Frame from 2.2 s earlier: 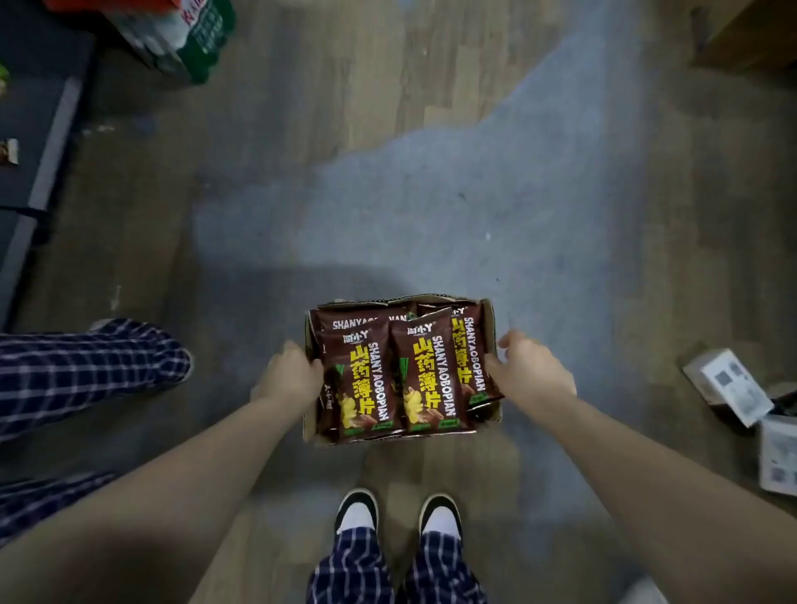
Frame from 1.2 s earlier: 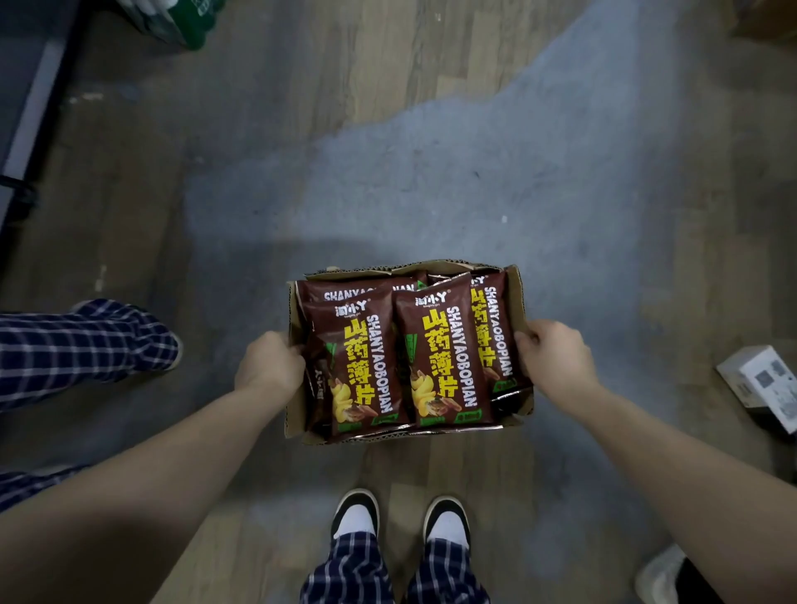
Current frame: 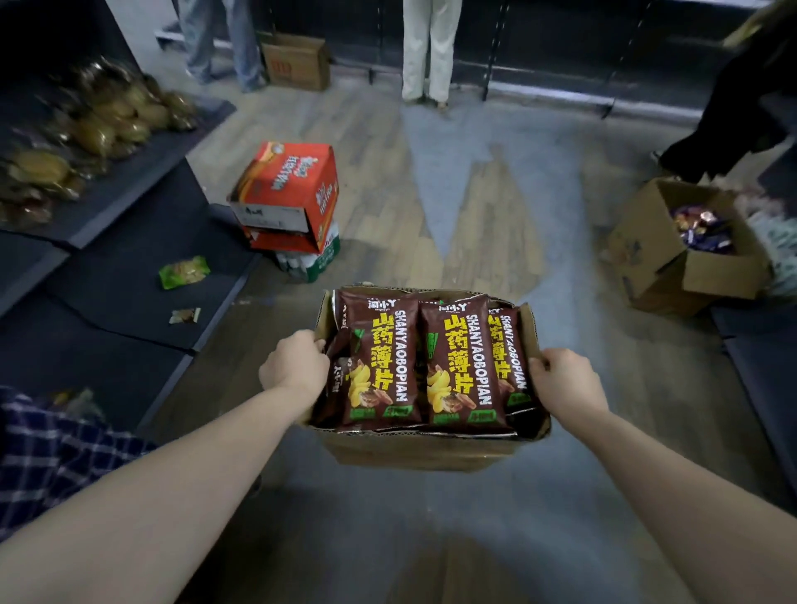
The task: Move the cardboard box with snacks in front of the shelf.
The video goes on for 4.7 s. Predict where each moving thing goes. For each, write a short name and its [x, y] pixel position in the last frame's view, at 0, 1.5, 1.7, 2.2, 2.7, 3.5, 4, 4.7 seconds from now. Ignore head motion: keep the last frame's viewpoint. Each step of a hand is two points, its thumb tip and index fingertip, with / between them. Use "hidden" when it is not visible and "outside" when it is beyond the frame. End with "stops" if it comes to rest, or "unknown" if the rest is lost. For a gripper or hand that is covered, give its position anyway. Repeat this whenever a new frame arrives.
open cardboard snack box: [426, 376] [356, 118] [361, 101] [365, 59] [330, 34] [273, 27] [261, 49] [260, 92]
left hand: [314, 340]/[316, 354] [242, 59]/[240, 75] [253, 43]/[248, 52] [274, 25]/[274, 35] outside/[249, 5] [200, 11]/[203, 11] [212, 51]/[217, 54] [228, 99]/[227, 109]
right hand: [540, 358]/[542, 381] [464, 59]/[465, 75] [458, 46]/[460, 63] [437, 7]/[442, 3] outside outside [278, 9]/[278, 16] [270, 53]/[275, 59]

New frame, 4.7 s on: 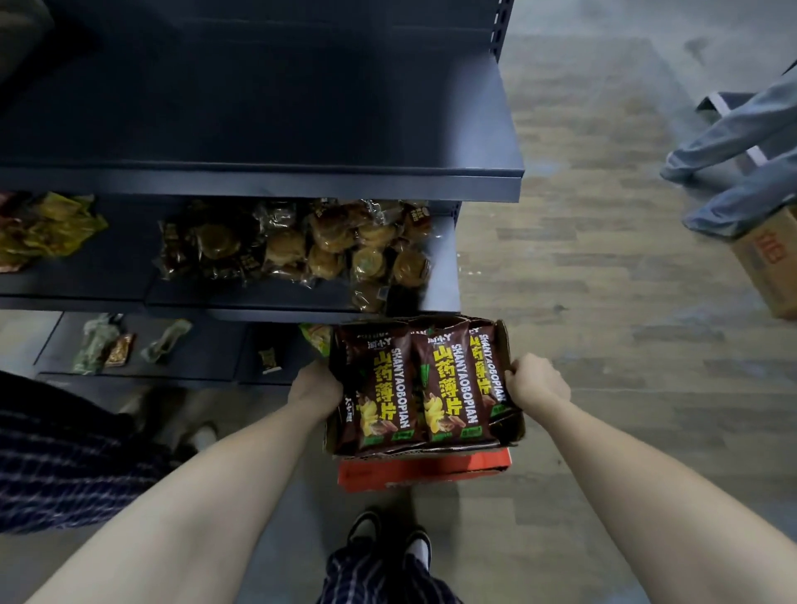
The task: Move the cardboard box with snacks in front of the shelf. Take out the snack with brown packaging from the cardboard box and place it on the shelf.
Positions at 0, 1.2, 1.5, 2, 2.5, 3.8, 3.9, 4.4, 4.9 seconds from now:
open cardboard snack box: [423, 387] [435, 355] [436, 352] [434, 346] [446, 354] stops
brown yam chip bag: [382, 387] [382, 387] [382, 387] [382, 387] [407, 333] [410, 307] [413, 294] [400, 303] [337, 155]
brown yam chip bag: [450, 384] [450, 384] [450, 384] [450, 384] [464, 322] [467, 283] [468, 271] [464, 289] [420, 113]
left hand: [330, 379]/[328, 378] [362, 348]/[361, 364] [364, 341]/[362, 355] [378, 330]/[363, 336] [428, 319]/[406, 295] [407, 283]/[397, 267] [402, 266]/[399, 260] [399, 232]/[394, 207] [317, 45]/[290, 67]
right hand: [514, 370]/[515, 378] [504, 364]/[512, 365] [511, 359]/[517, 360] [514, 344]/[514, 350] [449, 311]/[463, 299] [441, 269]/[434, 273] [435, 252]/[419, 264] [389, 211]/[390, 228] [335, 17]/[345, 92]

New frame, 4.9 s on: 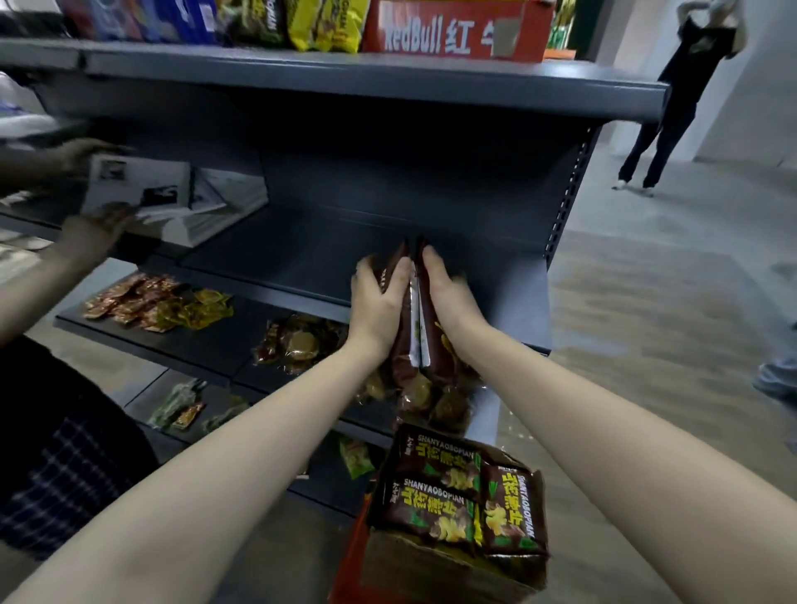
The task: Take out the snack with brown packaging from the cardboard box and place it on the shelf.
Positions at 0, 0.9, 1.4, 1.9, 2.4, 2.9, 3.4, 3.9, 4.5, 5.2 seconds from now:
brown yam chip bag: [400, 318] [333, 254] [292, 219] [310, 202] [317, 188] [316, 186] [317, 187] [313, 159] stops
brown yam chip bag: [433, 318] [387, 256] [361, 224] [370, 231] [366, 231] [366, 233] [371, 235] [336, 218] [313, 202] [320, 205]
left hand: [407, 257]/[391, 260] [343, 191]/[338, 194] [308, 177]/[287, 171] [326, 172]/[304, 166] [328, 163]/[305, 153] [339, 206]/[317, 155] [325, 221]/[326, 162] [307, 207]/[314, 178] [303, 221]/[287, 169] [315, 231]/[294, 178]
right hand: [422, 245]/[421, 275] [367, 195]/[382, 200] [354, 171]/[389, 173] [365, 182]/[393, 190] [366, 187]/[383, 187] [367, 187]/[380, 187] [372, 187]/[383, 186] [321, 169]/[355, 165] [295, 180]/[323, 159] [303, 218]/[322, 159]

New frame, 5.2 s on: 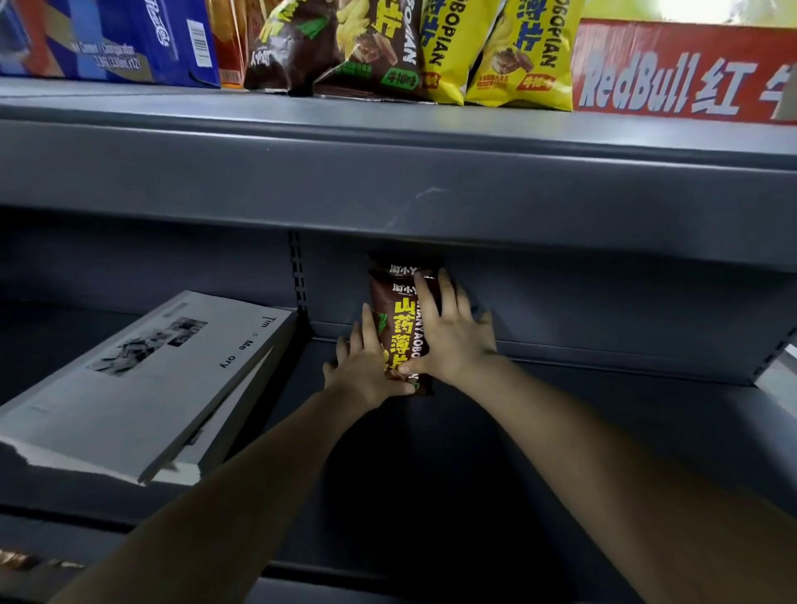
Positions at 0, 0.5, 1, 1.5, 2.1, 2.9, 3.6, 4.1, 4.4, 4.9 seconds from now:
left hand: [416, 388]/[364, 300] [390, 383]/[394, 283] [419, 377]/[419, 298] [580, 454]/[569, 410] outside outside outside outside outside outside
right hand: [397, 371]/[421, 270] [403, 398]/[410, 297] [413, 372]/[421, 298] [611, 473]/[609, 412] outside outside outside outside outside outside

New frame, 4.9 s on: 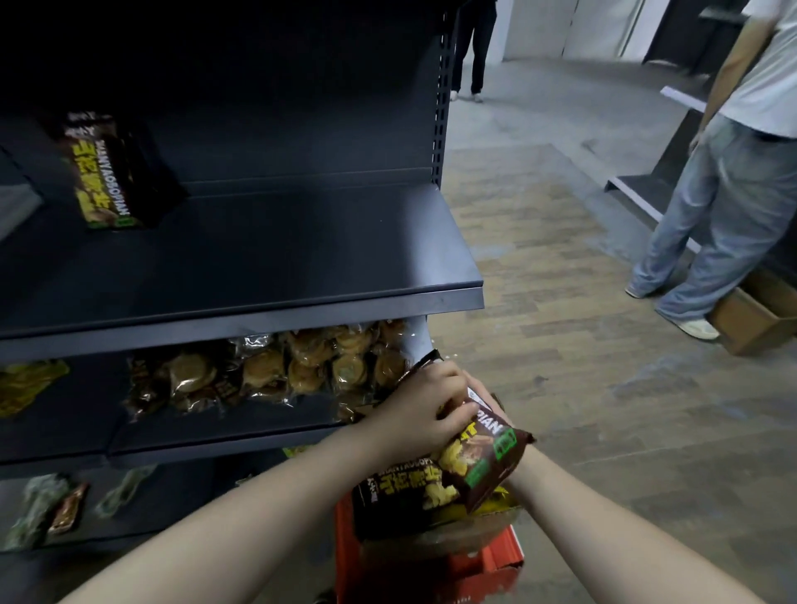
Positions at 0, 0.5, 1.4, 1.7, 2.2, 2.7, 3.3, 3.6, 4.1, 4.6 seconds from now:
brown yam chip bag: [473, 442] [437, 409] [281, 365] [237, 305] [118, 249] [81, 212] [108, 190] [111, 189] [96, 191] [101, 187]
brown yam chip bag: [467, 405] [473, 399] [326, 346] [271, 294] [191, 225] [151, 197] [166, 193] [163, 194] [152, 201] [137, 207]
left hand: [476, 401]/[455, 407] [457, 386]/[436, 353] [290, 293]/[269, 255] [213, 223]/[218, 205] [100, 186]/[83, 162] [76, 175]/[26, 142] [117, 160]/[67, 133] [120, 162]/[77, 141] [122, 241]/[87, 167] [137, 249]/[109, 174]
right hand: [461, 395]/[448, 395] [449, 359]/[414, 379] [287, 286]/[288, 273] [237, 229]/[244, 224] [130, 166]/[162, 169] [109, 145]/[127, 148] [141, 147]/[153, 146] [147, 148]/[156, 155] [124, 154]/[135, 156] [99, 156]/[122, 148]

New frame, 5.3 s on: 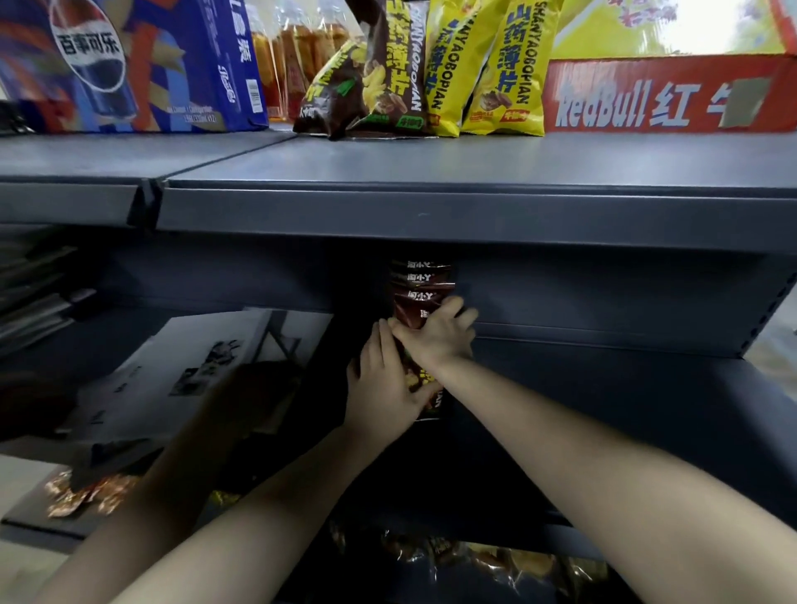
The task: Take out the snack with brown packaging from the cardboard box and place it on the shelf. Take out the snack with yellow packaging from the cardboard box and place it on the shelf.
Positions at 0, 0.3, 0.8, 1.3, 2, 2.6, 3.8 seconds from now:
left hand: [440, 379]/[384, 319] [440, 397]/[384, 324] [434, 393]/[373, 322] [438, 408]/[371, 350] [390, 381]/[390, 357] [761, 563]/[776, 556] outside
right hand: [388, 317]/[439, 308] [403, 327]/[433, 309] [405, 329]/[437, 304] [400, 388]/[388, 340] [458, 393]/[458, 347] [770, 576]/[786, 551] outside

